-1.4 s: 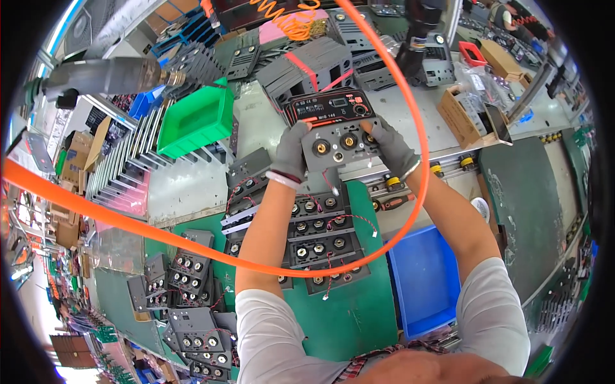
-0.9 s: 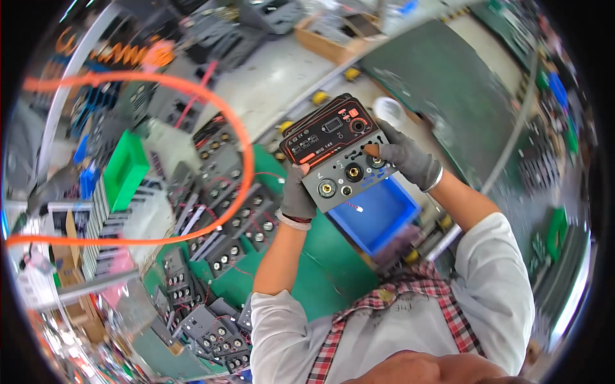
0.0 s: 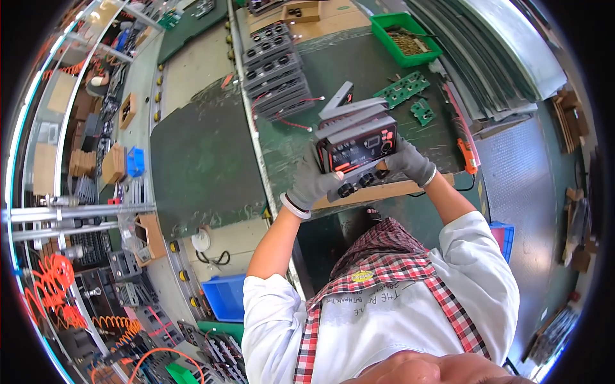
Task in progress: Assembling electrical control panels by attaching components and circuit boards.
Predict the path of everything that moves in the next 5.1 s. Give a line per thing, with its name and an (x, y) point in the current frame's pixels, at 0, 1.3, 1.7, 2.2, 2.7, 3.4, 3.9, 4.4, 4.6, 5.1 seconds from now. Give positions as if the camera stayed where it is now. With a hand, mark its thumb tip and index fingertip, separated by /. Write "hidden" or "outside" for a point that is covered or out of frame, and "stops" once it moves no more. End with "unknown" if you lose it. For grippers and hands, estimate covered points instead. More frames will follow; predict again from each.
gray control panel: hidden hidden (359, 171) (348, 174) (313, 184) (310, 191) (298, 194) stops
gray control panel: (357, 154) hidden hidden hidden (354, 170) stops
gray control panel: hidden (362, 175) (423, 156) (423, 160) (419, 155) (417, 157) (404, 159) (404, 159) (444, 145) (450, 150)
left hand: (340, 175)/(329, 145) (327, 183)/(329, 182) (338, 183)/(330, 186) (308, 195)/(307, 193) (290, 200)/(286, 198) (347, 190)/(336, 183) (331, 194)/(322, 186) (328, 192)/(319, 184) (325, 191)/(318, 183) (326, 191)/(316, 180)
right hand: (379, 165)/(373, 130) (389, 174)/(389, 171) (450, 162)/(444, 159) (443, 157)/(440, 164) (440, 152)/(436, 147) (441, 157)/(440, 149) (427, 155)/(429, 149) (433, 151)/(433, 143) (466, 146)/(467, 138) (470, 150)/(470, 144)

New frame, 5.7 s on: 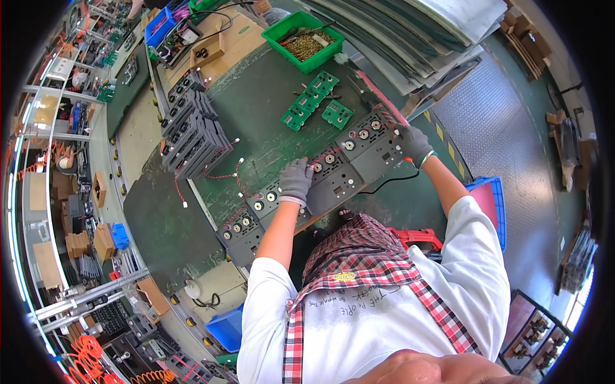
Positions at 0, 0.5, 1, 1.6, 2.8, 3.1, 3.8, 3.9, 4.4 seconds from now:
small green circuit board: (337, 114) (337, 114) (337, 114) (341, 119) (262, 237) (256, 240) stops
small green circuit board: (295, 117) (295, 117) (295, 117) (295, 117) (295, 117) (296, 118) (292, 197) (298, 211) (313, 240)
small green circuit board: (309, 100) (309, 100) (309, 100) (309, 100) (309, 100) (310, 101) (306, 172) (313, 190) (327, 234)
small green circuit board: (325, 84) (325, 84) (325, 84) (325, 84) (325, 84) (326, 83) (324, 125) (336, 144) hidden
left hand: (311, 167)/(304, 158) (350, 178)/(349, 156) (360, 170)/(356, 159) (337, 120)/(330, 112) (265, 249)/(263, 245) (266, 251)/(261, 243) (294, 188)/(293, 179) (305, 203)/(309, 195) (323, 242)/(317, 233)
right hand: (396, 136)/(395, 126) (411, 157)/(412, 132) (414, 154)/(413, 128) (424, 138)/(421, 120) (343, 178)/(334, 165) (332, 112)/(315, 98) (328, 173)/(295, 161) (336, 190)/(307, 174) (334, 234)/(335, 222)

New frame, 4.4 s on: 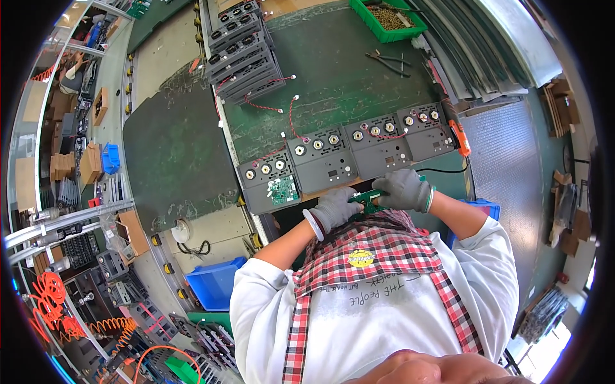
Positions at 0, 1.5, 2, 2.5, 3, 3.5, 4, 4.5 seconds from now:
small green circuit board: (357, 202) (339, 167) stops
small green circuit board: (373, 199) (380, 196) (388, 217) (385, 150) (391, 151) (387, 155) (395, 152) (395, 152)
small green circuit board: hidden (409, 205) (416, 226) (450, 154) (433, 128) (437, 141) (442, 138) (442, 138)
left hand: (361, 207)/(353, 197) (373, 192)/(376, 190) (390, 217)/(384, 211) (389, 161)/(384, 153) (385, 157)/(389, 146) (382, 168)/(385, 154) (402, 139)/(405, 129) (427, 108)/(424, 102)
right hand: (379, 201)/(381, 189) (402, 205)/(399, 186) (409, 223)/(405, 212) (446, 157)/(446, 148) (436, 135)/(432, 126) (434, 152)/(434, 144) (461, 140)/(459, 128) (454, 133)/(453, 124)

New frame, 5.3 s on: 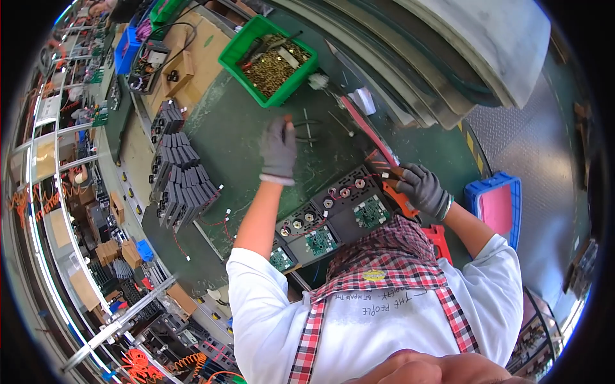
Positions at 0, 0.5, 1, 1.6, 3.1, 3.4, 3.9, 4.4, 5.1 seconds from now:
orange electric screwdriver: (396, 190) (398, 192) (408, 186) (510, 303) (403, 275) (398, 258) (392, 254) (371, 249) (406, 322)
handful of small screws: hidden hidden (252, 81) (308, 161) hidden hidden hidden hidden (354, 235)
left hand: (292, 124)/(289, 119) (279, 80)/(273, 77) (255, 76)/(255, 76) (300, 152)/(302, 146) (372, 224)/(354, 199) (375, 218)/(361, 193) (375, 217)/(362, 193) (376, 215)/(364, 192) (350, 233)/(357, 236)
right hand: (403, 194)/(391, 182) (393, 188)/(378, 186) (405, 185)/(396, 181) (494, 317)/(550, 248) (387, 277)/(407, 207) (375, 259)/(397, 192) (359, 245)/(384, 191) (344, 247)/(355, 194) (418, 333)/(410, 284)

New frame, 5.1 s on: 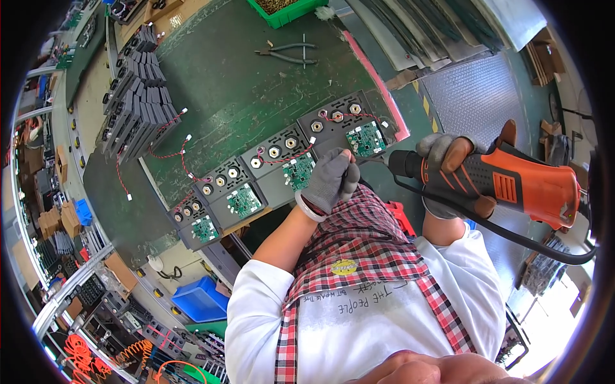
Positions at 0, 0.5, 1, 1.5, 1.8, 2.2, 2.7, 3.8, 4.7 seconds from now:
orange electric screwdriver: (495, 180) (500, 197) (501, 198) (468, 156) (461, 155) (452, 160) (481, 185) (427, 232) (388, 179)
handful of small screws: (350, 158) (352, 163) (367, 165) hidden hidden hidden hidden (317, 194) hidden
left hand: (347, 155)/(354, 161) (347, 160)/(353, 157) (362, 160)/(370, 165) (363, 158)/(346, 128) (363, 156)/(344, 129) (364, 157)/(344, 129) (354, 150)/(349, 145) (310, 190)/(320, 192) (311, 170)/(306, 166)
right hand: (487, 223)/(477, 145) (493, 240)/(463, 180) (487, 225)/(499, 137) (438, 154)/(453, 111) (427, 157)/(453, 111) (417, 167)/(442, 114) (461, 208)/(459, 137) (406, 262)/(417, 144) (351, 205)/(354, 132)

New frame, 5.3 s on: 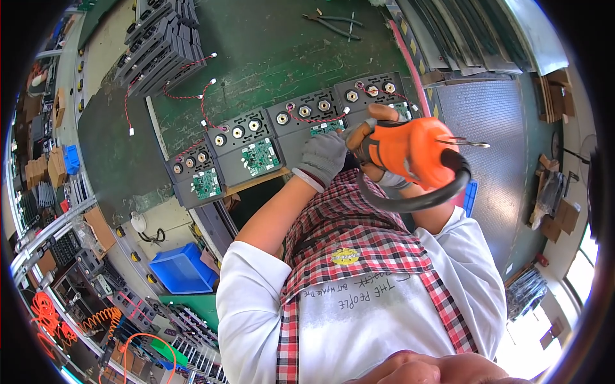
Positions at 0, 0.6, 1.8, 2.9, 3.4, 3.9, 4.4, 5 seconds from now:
orange electric screwdriver: (404, 150) (452, 157) (421, 124) (356, 102) (403, 132) (300, 283) (299, 270) (328, 155)
handful of small screws: hidden hidden hidden hidden (286, 163) (257, 187) (263, 188) hidden
left hand: (340, 141)/(334, 141) (322, 138)/(323, 137) (319, 143)/(309, 131) (337, 159)/(316, 126) (281, 164)/(287, 162) (253, 186)/(258, 182) (258, 185)/(267, 186) (275, 168)/(263, 140)
right hand: (361, 163)/(358, 114) (418, 182)/(431, 82) (393, 141)/(399, 59) (308, 141)/(300, 96) (388, 189)/(344, 55) (294, 310)/(258, 237) (296, 312)/(262, 233) (276, 168)/(281, 156)

